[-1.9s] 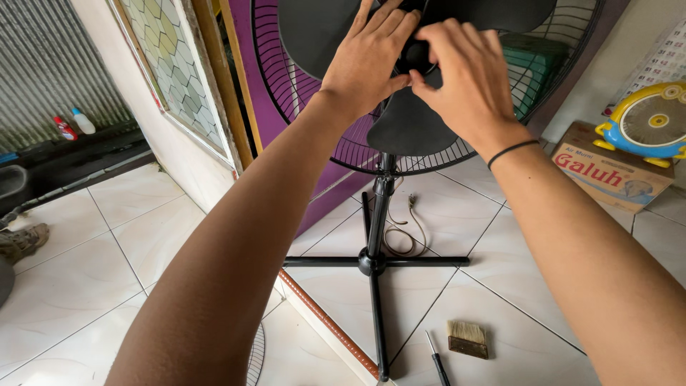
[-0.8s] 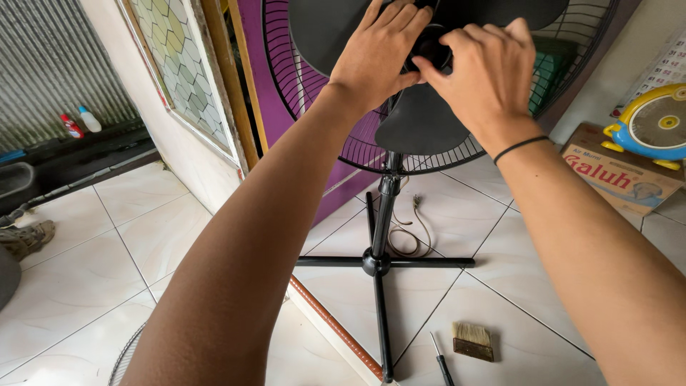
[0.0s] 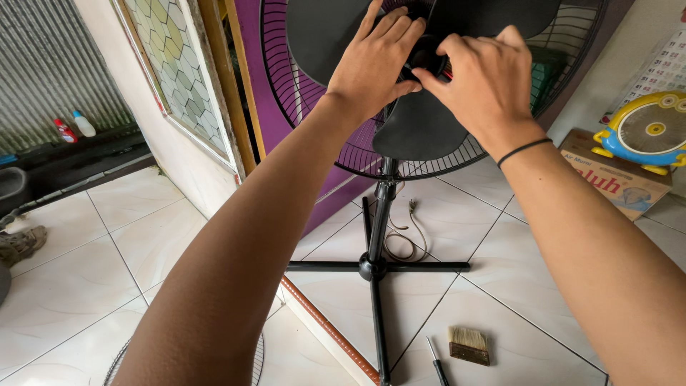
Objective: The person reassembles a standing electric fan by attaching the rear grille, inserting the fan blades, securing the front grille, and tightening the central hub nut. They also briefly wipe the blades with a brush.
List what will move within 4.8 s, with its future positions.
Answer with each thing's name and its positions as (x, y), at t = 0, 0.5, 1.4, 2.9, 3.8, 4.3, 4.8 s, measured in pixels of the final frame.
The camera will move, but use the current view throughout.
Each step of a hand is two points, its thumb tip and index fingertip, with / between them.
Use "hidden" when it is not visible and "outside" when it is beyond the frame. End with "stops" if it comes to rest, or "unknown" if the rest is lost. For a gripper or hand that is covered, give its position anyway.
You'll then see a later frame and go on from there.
black three-blade fan propeller: (422, 62) (421, 60) (418, 63) (416, 60) (421, 59) (418, 61) (430, 105)
left hand: (414, 85)/(417, 18) (414, 84)/(419, 16) (411, 86)/(418, 20) (415, 87)/(416, 25) (417, 83)/(413, 34) (416, 86)/(400, 55) (407, 103)/(388, 99)
right hand: (418, 74)/(445, 59) (416, 67)/(438, 55) (415, 70)/(428, 61) (419, 69)/(440, 52) (415, 64)/(440, 43) (431, 66)/(438, 57) (448, 186)/(455, 175)

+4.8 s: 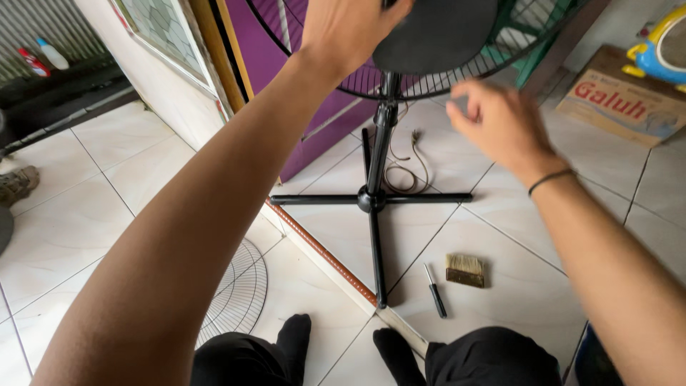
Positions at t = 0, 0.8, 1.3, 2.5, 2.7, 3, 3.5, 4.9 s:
black three-blade fan propeller: (431, 16) (435, 25) (437, 31) outside outside outside outside outside
wide brush with pale bristles: (465, 270) (461, 268) (472, 260) outside outside outside outside hidden
left hand: (403, 12)/(381, 9) (354, 194)/(356, 153) (357, 181)/(357, 137) (386, 10)/outside (381, 5)/outside outside outside outside
right hand: (450, 117)/(457, 103) (459, 285)/(466, 260) (475, 262)/(481, 253) outside outside (422, 17)/outside (463, 1)/outside unknown

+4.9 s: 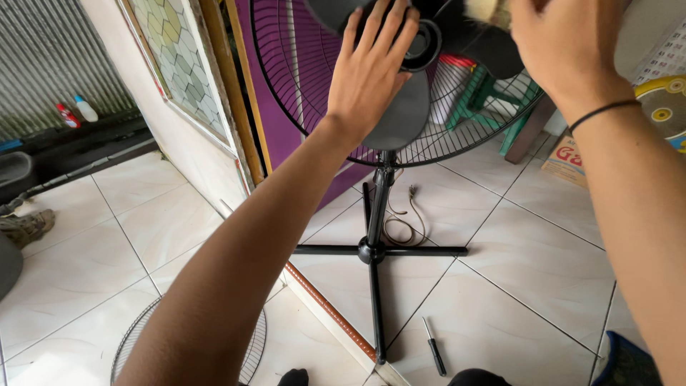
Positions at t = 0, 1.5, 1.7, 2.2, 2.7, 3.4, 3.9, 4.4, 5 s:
wide brush with pale bristles: hidden (438, 74) (450, 68) (479, 197) (491, 328) (483, 339) stops
left hand: (406, 72)/(412, 7) (402, 73)/outside (400, 69)/(431, 1) (391, 150)/(397, 100) (356, 233)/(353, 197) (333, 252)/(327, 216) (247, 243)/(231, 204) (143, 263)/(122, 231) (154, 345)/(133, 331)

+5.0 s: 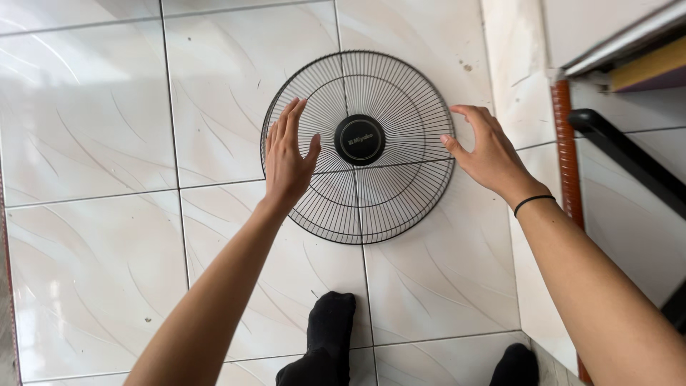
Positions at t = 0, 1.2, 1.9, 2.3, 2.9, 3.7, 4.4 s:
round wire Miyako front grille: (359, 140) (374, 152) (547, 251) hidden hidden hidden hidden
left hand: (317, 136)/(300, 98) (287, 140)/(258, 126) (407, 238)/(329, 74) unknown
right hand: (442, 140)/(453, 109) (431, 154)/(473, 106) (635, 276)/outside unknown

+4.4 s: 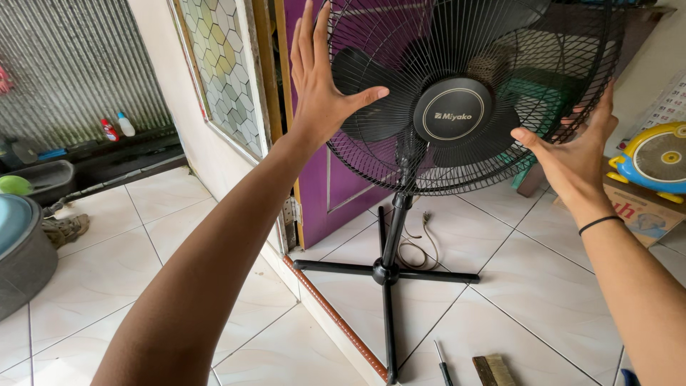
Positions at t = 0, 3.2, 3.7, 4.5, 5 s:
round wire Miyako front grille: (452, 112) (437, 119) (432, 118) (433, 110) (440, 108)
left hand: (389, 96)/(327, 12) (450, 36)/outside (444, 37)/outside (348, 96)/(292, 50) (349, 116)/(291, 80)
right hand: (514, 135)/(612, 83) (610, 25)/(597, 65) (609, 28)/(595, 59) (601, 85)/(569, 83) (591, 111)/(592, 104)

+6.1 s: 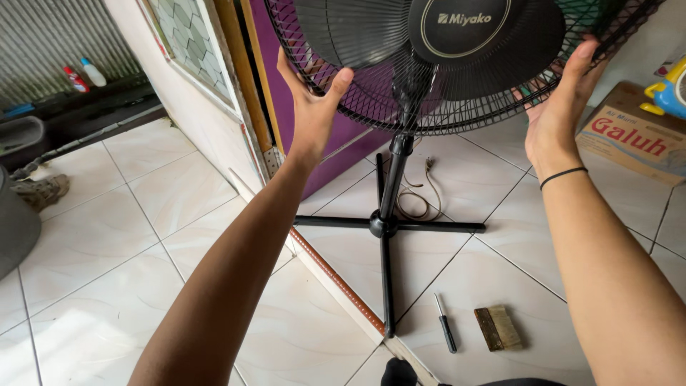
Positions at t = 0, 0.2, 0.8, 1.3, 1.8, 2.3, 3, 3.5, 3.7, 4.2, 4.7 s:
round wire Miyako front grille: (463, 17) (458, 18) (463, 28) (460, 36) (452, 67) (448, 88) (444, 105) (446, 89) (445, 87) (444, 91) (445, 95)
black-handled screwdriver: (445, 323) (445, 323) (445, 323) (445, 323) (445, 323) (445, 323) (444, 314) (449, 147) (453, 141) (452, 136) (443, 140)
left hand: (350, 73)/(278, 44) (346, 72)/(281, 48) (346, 70)/(287, 47) (344, 70)/(283, 44) (366, 91)/(296, 69) (367, 95)/(321, 76) (385, 98)/(351, 79) (376, 99)/(349, 84) (374, 99)/(356, 82) stops
right hand: (594, 52)/(603, 39) (585, 57)/(592, 46) (399, 119)/(405, 122) (400, 120)/(406, 128) (596, 84)/(612, 68) (567, 90)/(583, 68) (437, 311)/(441, 301) (455, 154)/(447, 143) (452, 141)/(448, 130) stops

